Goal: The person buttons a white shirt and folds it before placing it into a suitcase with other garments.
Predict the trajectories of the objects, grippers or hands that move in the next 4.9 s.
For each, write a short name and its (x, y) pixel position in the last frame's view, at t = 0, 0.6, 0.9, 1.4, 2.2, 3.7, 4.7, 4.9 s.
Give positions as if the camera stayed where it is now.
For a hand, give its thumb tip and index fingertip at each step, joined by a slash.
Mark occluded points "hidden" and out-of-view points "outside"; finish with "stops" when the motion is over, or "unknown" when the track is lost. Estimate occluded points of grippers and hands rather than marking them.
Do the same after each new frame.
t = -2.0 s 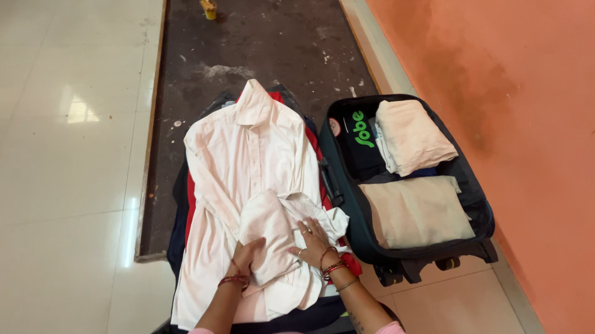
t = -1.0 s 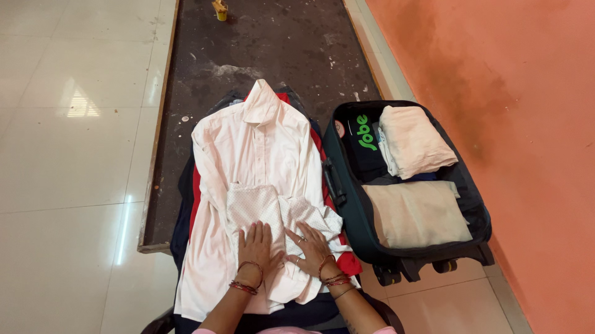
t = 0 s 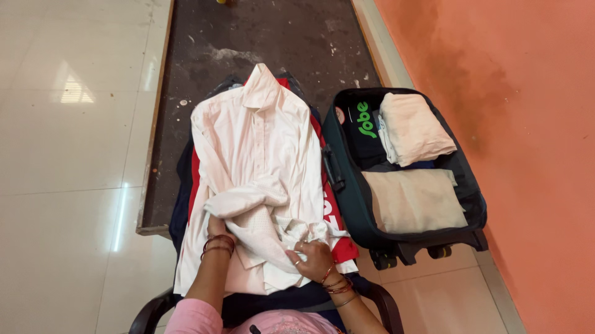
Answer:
white dotted shirt: (263, 227) (264, 224) (263, 220) (265, 217) (288, 224) (277, 223) (269, 225) (270, 228)
left hand: (216, 200)/(226, 193) (253, 215)/(223, 190) (237, 170)/(239, 174) (249, 206)/(217, 185) (297, 304)/(277, 295) (215, 196)/(213, 194) (253, 212)/(249, 194) (259, 215)/(248, 214)
right hand: (290, 252)/(296, 254) (283, 260)/(291, 257) (292, 252)/(298, 247) (299, 251)/(312, 244) (331, 189)/(324, 180) (328, 180)/(323, 178) (281, 219)/(281, 199) (297, 219)/(289, 211)

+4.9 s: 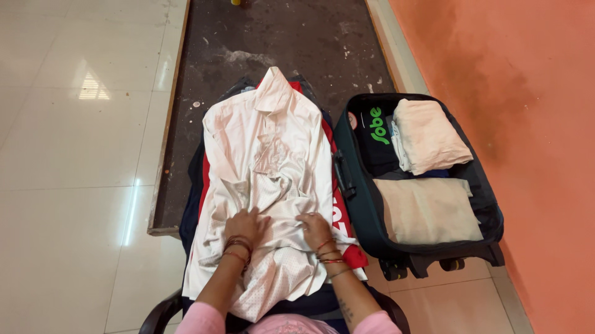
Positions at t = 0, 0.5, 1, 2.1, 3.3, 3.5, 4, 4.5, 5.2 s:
white dotted shirt: (277, 232) (279, 237) (277, 248) stops
left hand: (266, 219)/(255, 217) (264, 218)/(259, 210) (280, 236)/(277, 232) (280, 233)/(279, 231) (276, 232)/(276, 231) (282, 236)/(275, 232) (278, 236)/(273, 232) (280, 238)/(275, 235) (278, 232)/(275, 233)
right hand: (304, 224)/(296, 215) (323, 214)/(319, 206) (282, 224)/(288, 207) (279, 230)/(280, 228) (282, 227)/(283, 225) (283, 230)/(282, 226) (280, 233)/(280, 228) (281, 233)/(282, 225) (283, 228)/(282, 226)

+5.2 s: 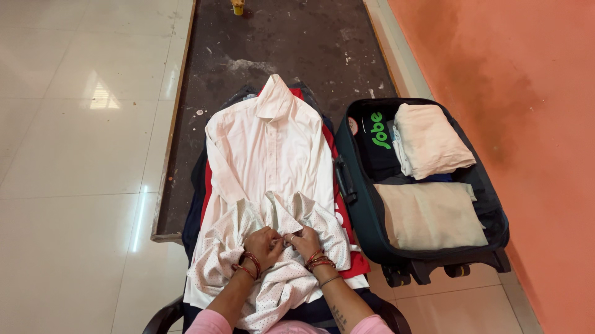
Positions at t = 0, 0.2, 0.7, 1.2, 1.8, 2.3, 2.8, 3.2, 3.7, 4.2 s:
white dotted shirt: (282, 257) (281, 257) (278, 254) (281, 254) (275, 227) (274, 236) (271, 244) (276, 248) stops
left hand: (281, 240)/(277, 241) (280, 238)/(278, 238) (272, 228)/(269, 226) (286, 258)/(276, 255) (278, 222)/(263, 193) (268, 235)/(268, 231) (291, 264)/(284, 266) (274, 236)/(278, 225) (280, 236)/(271, 223) (281, 238)/(277, 233)
right hand: (286, 236)/(285, 233) (287, 235)/(286, 235) (283, 238)/(284, 234) (302, 237)/(315, 195) (291, 224)/(297, 195) (325, 216)/(323, 214) (273, 229)/(280, 218) (279, 236)/(281, 233) (286, 232)/(286, 230) (285, 235)/(284, 229)

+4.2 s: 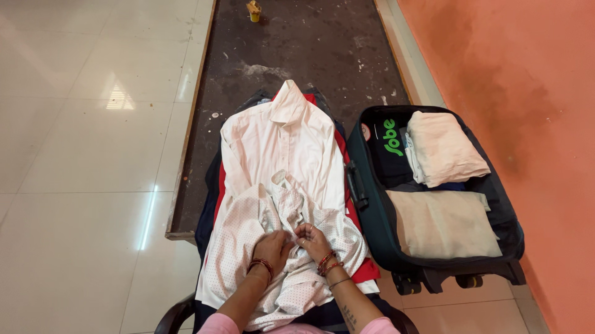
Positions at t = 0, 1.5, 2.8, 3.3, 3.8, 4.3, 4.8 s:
left hand: (292, 243)/(288, 238) (283, 245)/(286, 237) (292, 245)/(288, 243) (292, 246)/(286, 241) (290, 243)/(286, 241) (269, 223)/(252, 207) (293, 245)/(270, 238)
right hand: (296, 240)/(295, 233) (292, 239)/(291, 233) (295, 238)/(293, 230) (293, 239)/(291, 233) (294, 240)/(291, 234) (306, 230)/(314, 216) (320, 220)/(350, 190)

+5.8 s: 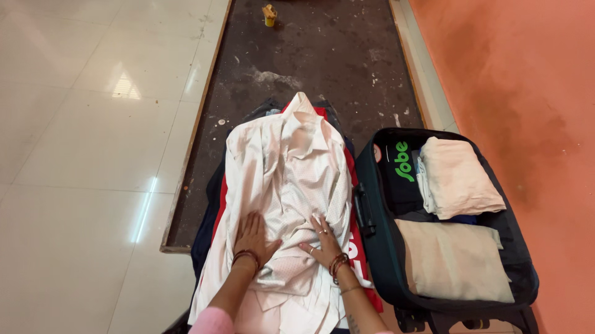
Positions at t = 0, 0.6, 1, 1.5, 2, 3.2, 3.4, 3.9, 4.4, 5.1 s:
white dotted shirt: (286, 209) (294, 216) (294, 218) (296, 216) (293, 214) (283, 214) (281, 212) (280, 206) stops
left hand: (279, 241)/(257, 215) (261, 254)/(260, 231) (276, 278)/(278, 279) (255, 258)/(250, 247) (265, 272)/(276, 269) (290, 246)/(288, 242) (288, 210)/(282, 203) (291, 194)/(285, 200) (295, 200)/(291, 199) (292, 201)/(289, 201)
right hand: (300, 247)/(311, 217) (347, 233)/(349, 227) (299, 270)/(301, 249) (342, 270)/(341, 261) (363, 258)/(358, 258) (286, 228)/(291, 204) (291, 233)/(292, 206) (294, 220)/(295, 206) (292, 193)/(295, 191) (294, 201)/(298, 196)

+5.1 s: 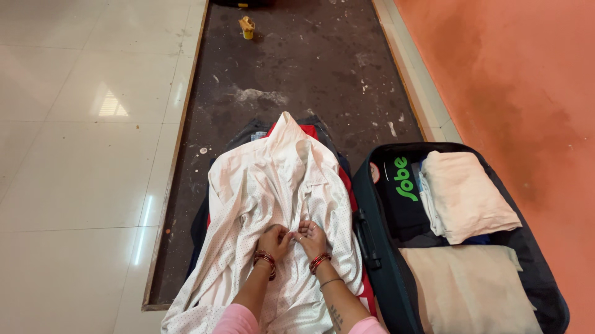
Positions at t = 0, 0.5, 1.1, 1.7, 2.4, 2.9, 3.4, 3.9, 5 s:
left hand: (291, 234)/(287, 233) (292, 233)/(287, 236) (291, 233)/(286, 236) (293, 235)/(286, 238) (288, 234)/(288, 234) (266, 229)/(262, 226) (281, 258)/(281, 250) (284, 272)/(285, 260) (290, 266)/(286, 267)
right hand: (294, 232)/(297, 225) (295, 232)/(299, 225) (293, 233)/(296, 228) (294, 233)/(297, 228) (292, 234)/(295, 230) (297, 228)/(301, 223) (285, 257)/(290, 248) (291, 265)/(292, 260) (293, 260)/(292, 257)

